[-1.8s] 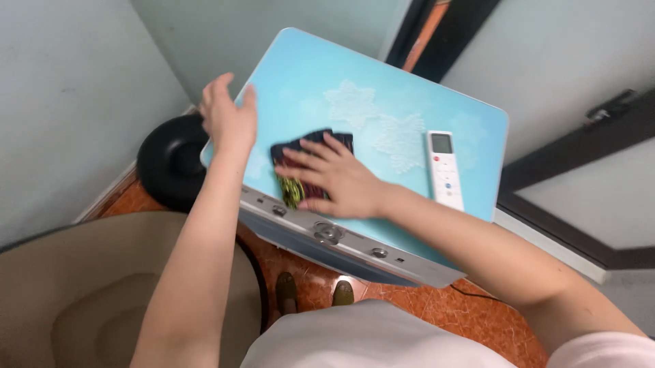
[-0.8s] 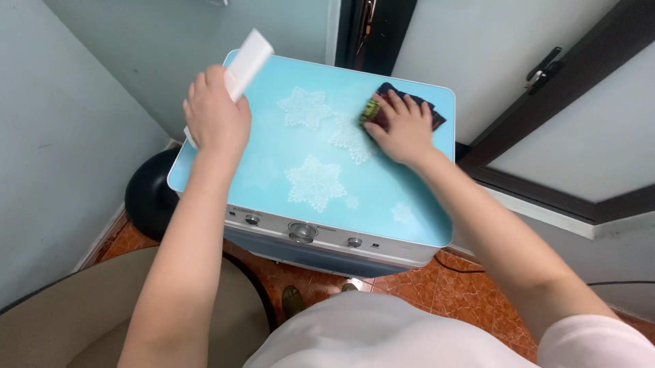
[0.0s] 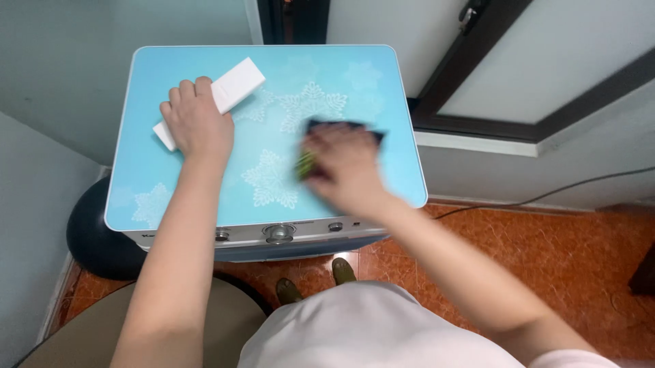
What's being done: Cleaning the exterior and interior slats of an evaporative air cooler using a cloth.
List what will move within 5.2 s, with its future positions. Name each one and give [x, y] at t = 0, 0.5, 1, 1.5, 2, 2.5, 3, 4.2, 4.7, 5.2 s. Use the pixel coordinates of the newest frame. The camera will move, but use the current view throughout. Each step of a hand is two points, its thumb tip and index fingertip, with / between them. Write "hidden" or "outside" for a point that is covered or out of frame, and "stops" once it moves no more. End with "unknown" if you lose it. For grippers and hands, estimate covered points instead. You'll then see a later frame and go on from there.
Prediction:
dark patterned cloth: [336, 149] [390, 164] [369, 116] [373, 48] [448, 50] [374, 82] [360, 63] [140, 72] [294, 45] [416, 82]
white remote control: [209, 104] [211, 99] [264, 104] [264, 109] [264, 109] [261, 110] [256, 109] [150, 144] [161, 147] [169, 150]
left hand: [219, 111]/[206, 83] [221, 110]/[207, 79] [267, 121]/[263, 83] [265, 122]/[262, 89] [267, 121]/[260, 88] [266, 122]/[258, 90] [266, 117]/[258, 91] [177, 144]/[149, 125] [178, 149]/[159, 130] [182, 153]/[161, 131]
right hand: [307, 185]/[305, 140] [375, 193]/[368, 151] [359, 146]/[346, 109] [361, 50]/[373, 32] [467, 14]/[445, 27] [374, 57]/[372, 54] [353, 90]/[360, 31] [148, 85]/[130, 68] [294, 56]/[294, 40] [416, 61]/[417, 57]

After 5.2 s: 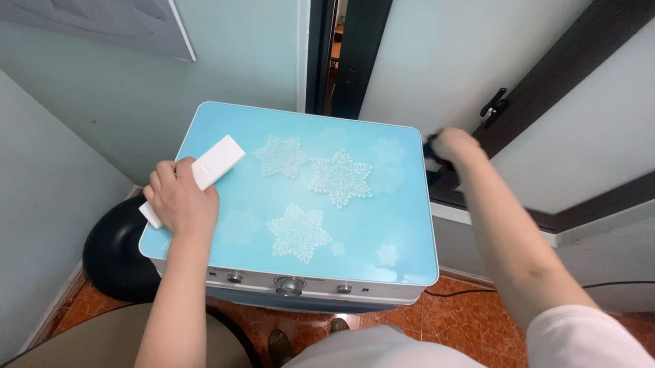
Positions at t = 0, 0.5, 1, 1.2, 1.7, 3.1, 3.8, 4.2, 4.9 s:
dark patterned cloth: [434, 155] [405, 131] [287, 114] [238, 108] [181, 111] [141, 269] [324, 288] [372, 228] [237, 231]
white remote control: [192, 181] [193, 182] [203, 180] [208, 176] [199, 172] [61, 241] [197, 241] [199, 237] [129, 235]
left hand: [204, 184]/[190, 162] [200, 182]/[189, 164] [210, 185]/[193, 163] [211, 181]/[200, 162] [207, 178]/[185, 157] [75, 242]/[52, 234] [207, 250]/[185, 236] [210, 247]/[190, 231] [139, 243]/[116, 229]
right hand: [436, 136]/[438, 133] [389, 116]/[391, 114] [267, 103]/[276, 101] [216, 97]/[225, 97] [179, 111]/[176, 105] [165, 296]/[142, 286] [353, 294]/[322, 298] [386, 249]/[360, 219] [254, 245]/[227, 208]

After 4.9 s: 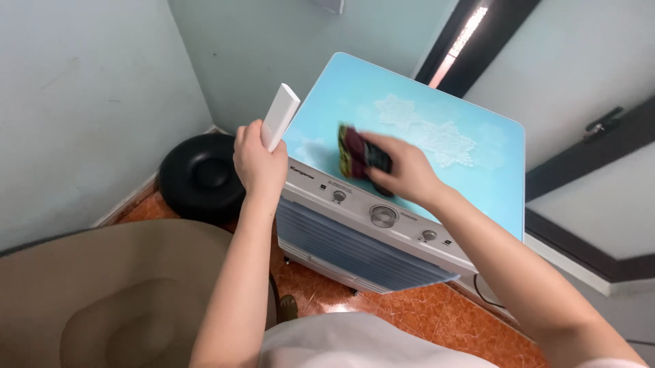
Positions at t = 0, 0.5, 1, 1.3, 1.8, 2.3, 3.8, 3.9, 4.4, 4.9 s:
dark patterned cloth: [361, 156] [269, 148] [400, 216] [500, 252] [411, 188] [284, 181] [395, 256] [399, 277] [458, 284] [495, 292]
white remote control: [272, 131] [229, 142] [314, 141] [369, 144] [274, 133] [232, 143] [341, 160] [347, 161] [374, 167] [372, 169]
left hand: [277, 140]/[264, 122] [238, 151]/[225, 137] [316, 149]/[311, 129] [367, 154]/[368, 134] [280, 140]/[274, 126] [238, 151]/[227, 137] [343, 170]/[342, 151] [348, 170]/[347, 152] [372, 181]/[374, 161] [372, 182]/[374, 163]
right hand: [370, 174]/[361, 134] [295, 153]/[263, 131] [417, 219]/[394, 211] [525, 260]/[498, 247] [425, 203]/[412, 154] [303, 198]/[278, 184] [408, 275]/[392, 257] [411, 291]/[397, 276] [465, 299]/[456, 287] [502, 306]/[494, 293]

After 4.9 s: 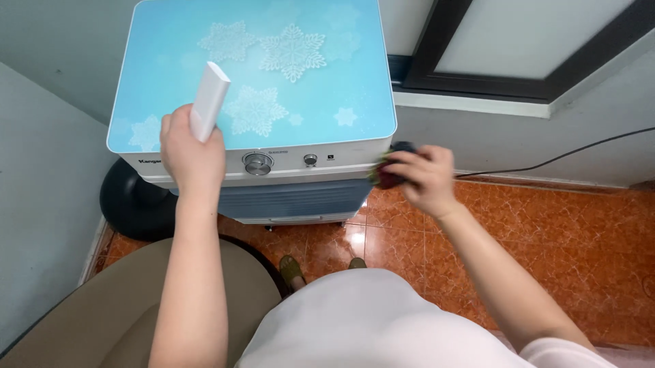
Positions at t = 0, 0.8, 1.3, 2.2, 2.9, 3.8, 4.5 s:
dark patterned cloth: [393, 167] [156, 60] [121, 116] [310, 137] [356, 63] [130, 171] [252, 160]
white remote control: [203, 120] [73, 160] [76, 162] [166, 126] [164, 116] [80, 174] [148, 153]
left hand: [213, 132]/[200, 113] [85, 159]/[65, 155] [85, 160]/[67, 157] [175, 132]/[159, 120] [174, 122]/[159, 112] [93, 173]/[71, 170] [160, 157]/[140, 148]
right hand: [406, 175]/[389, 168] [173, 66]/[148, 22] [123, 129]/[116, 106] [322, 150]/[302, 138] [361, 33]/[348, 42] [143, 183]/[128, 173] [259, 166]/[252, 166]

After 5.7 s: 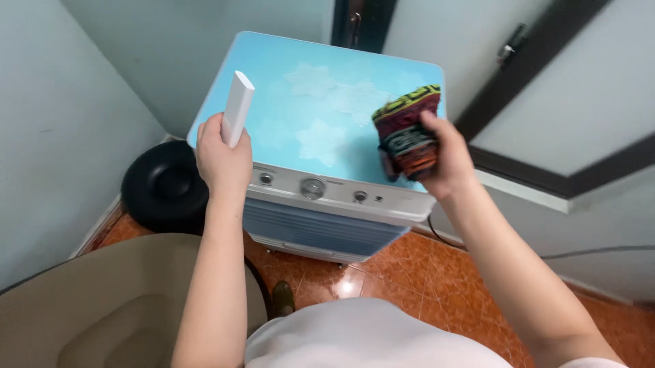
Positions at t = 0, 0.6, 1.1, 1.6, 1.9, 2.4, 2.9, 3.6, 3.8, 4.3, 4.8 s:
dark patterned cloth: [408, 133] [214, 141] [201, 61] [282, 31] [380, 49] [474, 76] [256, 16] [268, 124] [320, 157] [440, 178] [229, 122]
white remote control: [231, 124] [169, 126] [177, 118] [187, 117] [189, 116] [188, 118] [196, 118] [194, 112] [190, 110] stops
left hand: [240, 130]/[230, 117] [178, 125]/[164, 115] [184, 118]/[167, 106] [194, 120]/[182, 109] [198, 121]/[186, 113] [196, 120]/[185, 112] [204, 121]/[190, 113] [202, 118]/[188, 111] [198, 119]/[187, 115] [195, 117]/[185, 115] [198, 116]/[182, 112]
right hand: [429, 112]/[409, 108] [218, 158]/[202, 130] [203, 64]/[204, 42] [280, 33]/[293, 23] [378, 55]/[394, 51] [472, 68]/[486, 71] [256, 18]/outside [268, 139]/[260, 125] [322, 177]/[311, 158] [452, 194]/[424, 176] [232, 142]/[221, 103]

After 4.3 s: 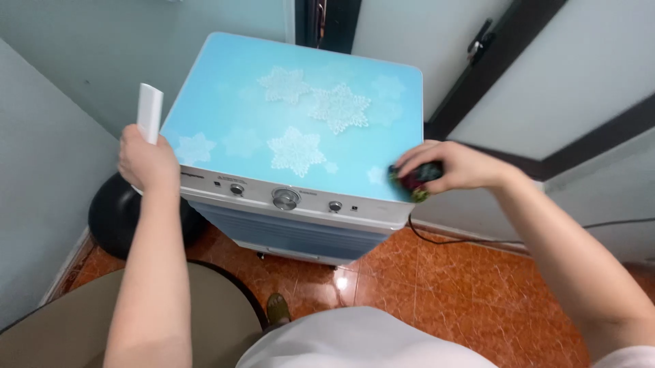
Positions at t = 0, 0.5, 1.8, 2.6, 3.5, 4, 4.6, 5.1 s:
dark patterned cloth: [414, 177] [191, 141] [197, 102] [422, 71] [240, 41] [396, 59] [467, 113] [391, 119]
white remote control: [146, 132] [145, 133] [148, 136] [139, 136] [142, 139] [139, 137] [186, 68] [222, 63]
left hand: [156, 137]/[144, 135] [158, 136]/[140, 133] [159, 140]/[140, 133] [148, 140]/[136, 136] [150, 139]/[135, 131] [151, 142]/[139, 139] [199, 89]/[170, 69] [235, 60]/[224, 44]
right hand: [428, 191]/[399, 176] [197, 162]/[180, 122] [179, 119]/[160, 93] [423, 78]/[428, 62] [236, 41]/[227, 31] [400, 64]/[398, 54] [488, 88]/[469, 91] [388, 115]/[418, 82]

